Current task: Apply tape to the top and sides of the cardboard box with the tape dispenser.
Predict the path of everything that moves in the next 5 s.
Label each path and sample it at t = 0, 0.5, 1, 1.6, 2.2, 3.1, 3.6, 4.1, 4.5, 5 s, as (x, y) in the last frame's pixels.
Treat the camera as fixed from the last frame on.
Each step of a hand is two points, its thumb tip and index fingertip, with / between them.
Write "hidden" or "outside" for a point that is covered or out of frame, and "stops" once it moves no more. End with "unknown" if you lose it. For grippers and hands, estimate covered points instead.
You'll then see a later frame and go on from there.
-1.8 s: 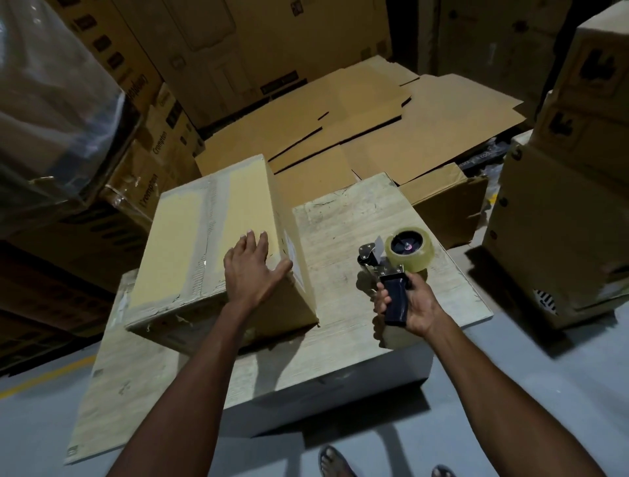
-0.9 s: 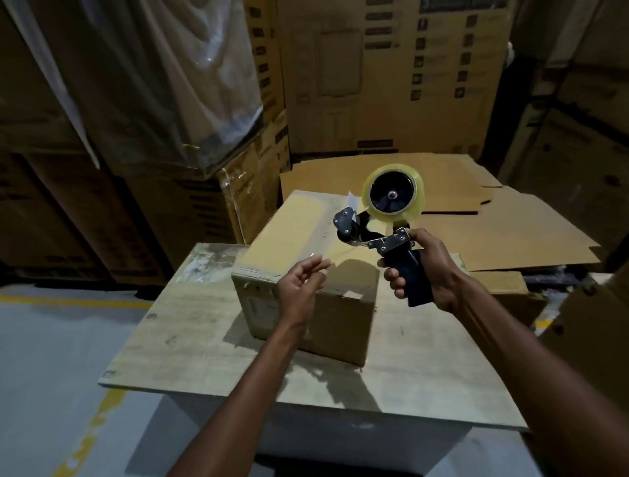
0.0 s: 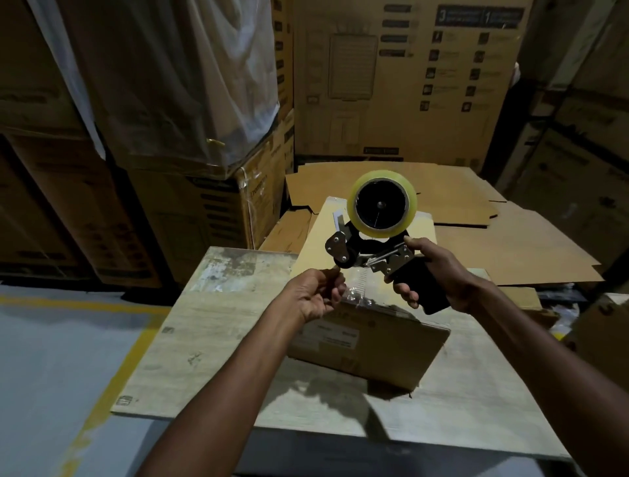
tape dispenser with clear tape roll: (383, 243) (367, 258) (357, 274) (345, 279) (347, 280) (377, 286) (396, 291) (427, 298) (439, 303) (489, 319)
left hand: (338, 276)/(341, 278) (297, 269)/(294, 272) (278, 273)/(277, 284) (283, 278)/(280, 293) (284, 316)/(287, 276) (290, 331)/(289, 285) (322, 329)/(314, 284) (314, 332)/(310, 286) (369, 341)/(358, 290) (365, 338)/(358, 295)
right hand: (404, 239)/(388, 285) (390, 253)/(370, 271) (380, 270)/(376, 295) (369, 268)/(365, 294) (373, 267)/(380, 311) (407, 274)/(417, 320) (425, 280)/(432, 324) (462, 285)/(462, 330) (474, 292)/(467, 332) (534, 312)/(516, 357)

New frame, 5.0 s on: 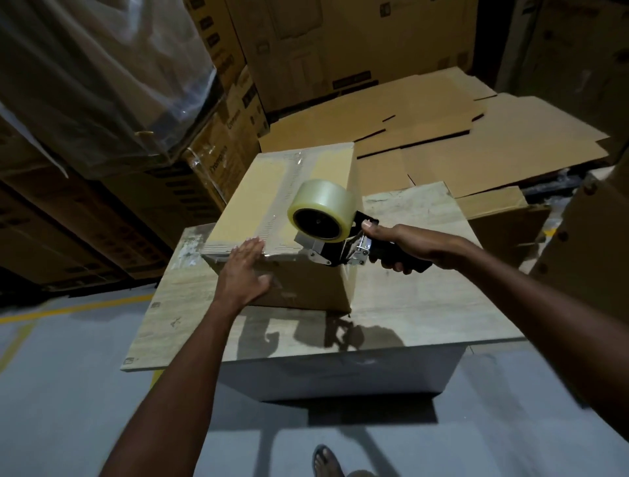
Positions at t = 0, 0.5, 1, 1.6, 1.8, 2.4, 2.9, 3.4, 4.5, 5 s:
tape dispenser with clear tape roll: (339, 236) (387, 259) (372, 261) (409, 262) (419, 265) (419, 276) stops
left hand: (269, 277)/(258, 242) (280, 252)/(265, 245) (299, 249)/(261, 256) (306, 232)/(266, 238) (306, 231)/(267, 237) (304, 231)/(268, 236) (301, 234)/(265, 237) (294, 227)/(293, 213) (308, 231)/(313, 213) (309, 235)/(312, 214)
right hand: (363, 220)/(377, 263) (418, 253)/(412, 296) (398, 254)/(392, 296) (423, 262)/(407, 291) (433, 265)/(412, 285) (436, 279)/(404, 295) (395, 260)/(391, 257) (357, 242)/(364, 223) (340, 238)/(347, 215) (348, 227)/(355, 228)

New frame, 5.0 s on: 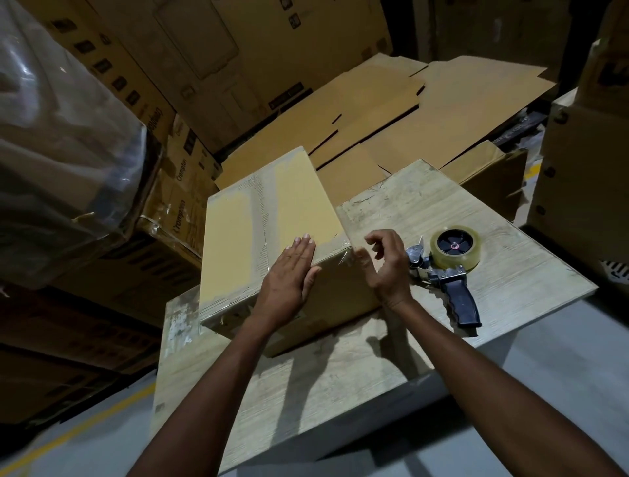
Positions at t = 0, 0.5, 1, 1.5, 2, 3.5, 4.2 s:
left hand: (316, 267)/(310, 241) (315, 267)/(310, 241) (309, 275)/(303, 246) (280, 285)/(271, 264) (273, 291)/(265, 266) (233, 313)/(229, 292) (210, 325)/(197, 308)
right hand: (361, 242)/(365, 239) (346, 258)/(356, 255) (363, 254)/(359, 237) (326, 288)/(321, 255) (310, 298)/(300, 265) (295, 283)/(288, 264) (253, 298)/(252, 279)

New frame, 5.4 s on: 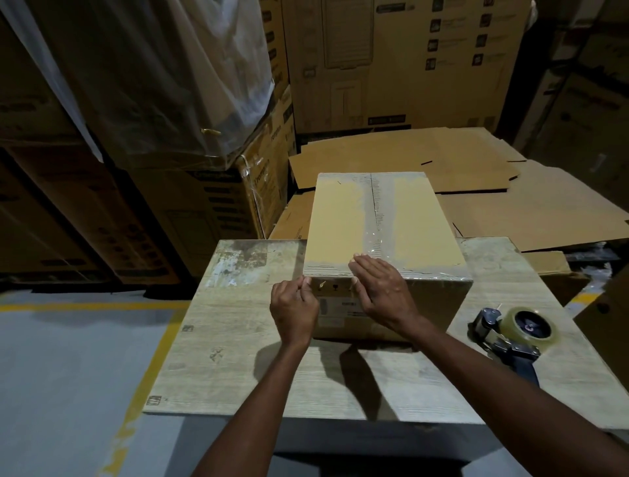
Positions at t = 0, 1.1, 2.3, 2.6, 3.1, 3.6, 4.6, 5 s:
yellow-topped cardboard box: (383, 254) (383, 254) (383, 254) (383, 254) (381, 252) (382, 251) (508, 197) (610, 184)
left hand: (306, 284)/(306, 281) (303, 283)/(309, 269) (317, 295)/(320, 281) (322, 273)/(319, 260) (365, 232)/(332, 210) (366, 221)/(327, 208) (517, 179)/(452, 158) (628, 162)/(553, 141)
right hand: (354, 280)/(351, 263) (333, 287)/(330, 262) (389, 280)/(376, 255) (420, 262)/(424, 246) (421, 224)/(437, 211) (417, 223)/(430, 210) (566, 181)/(578, 151) outside

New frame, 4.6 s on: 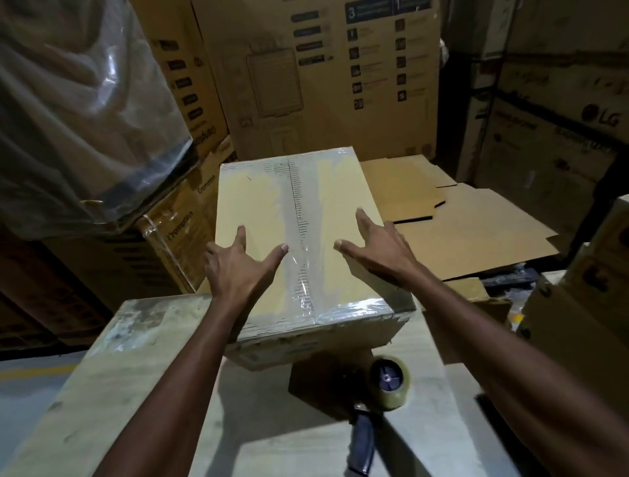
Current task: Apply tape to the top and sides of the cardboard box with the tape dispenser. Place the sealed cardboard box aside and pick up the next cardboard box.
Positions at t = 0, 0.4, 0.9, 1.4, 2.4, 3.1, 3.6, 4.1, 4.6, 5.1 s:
yellow-topped cardboard box: (303, 256) (396, 236) (444, 195) (450, 175) (437, 202) (433, 208) stops
brown cardboard box with blue label: (613, 234) (613, 234) (613, 234) (613, 234) (613, 234) (613, 234) (613, 234) (613, 234) (613, 234) outside
left hand: (284, 244)/(238, 225) (382, 219)/(328, 201) (440, 184)/(396, 167) (447, 166)/(416, 158) (434, 190)/(413, 185) (454, 194)/(433, 186) outside outside outside outside
right hand: (337, 240)/(362, 206) (435, 216)/(453, 185) (481, 175)/(497, 156) (474, 158)/(483, 145) (457, 184)/(462, 176) (502, 185)/(508, 181) outside outside outside outside

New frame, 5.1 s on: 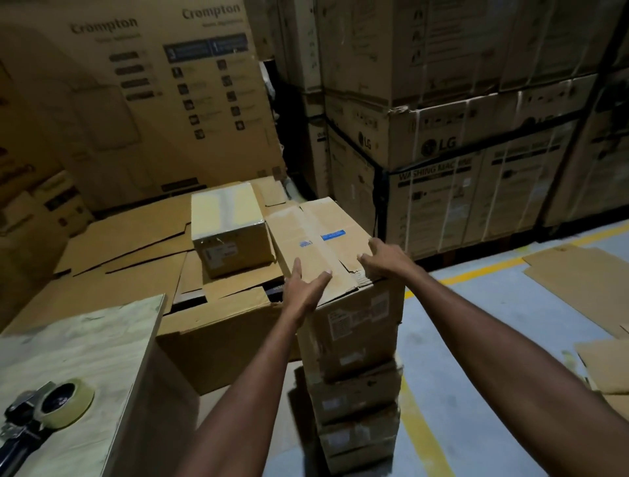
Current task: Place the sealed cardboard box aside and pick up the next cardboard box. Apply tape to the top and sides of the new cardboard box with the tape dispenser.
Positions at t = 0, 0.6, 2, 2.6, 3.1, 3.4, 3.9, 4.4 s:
brown cardboard box with blue label: (332, 261) (306, 253) (43, 305) outside outside outside outside outside
left hand: (333, 269)/(297, 259) (277, 263)/(255, 242) outside outside outside outside outside outside
right hand: (359, 254)/(371, 242) (297, 249)/(322, 240) outside outside outside outside outside (28, 436)/(38, 462)

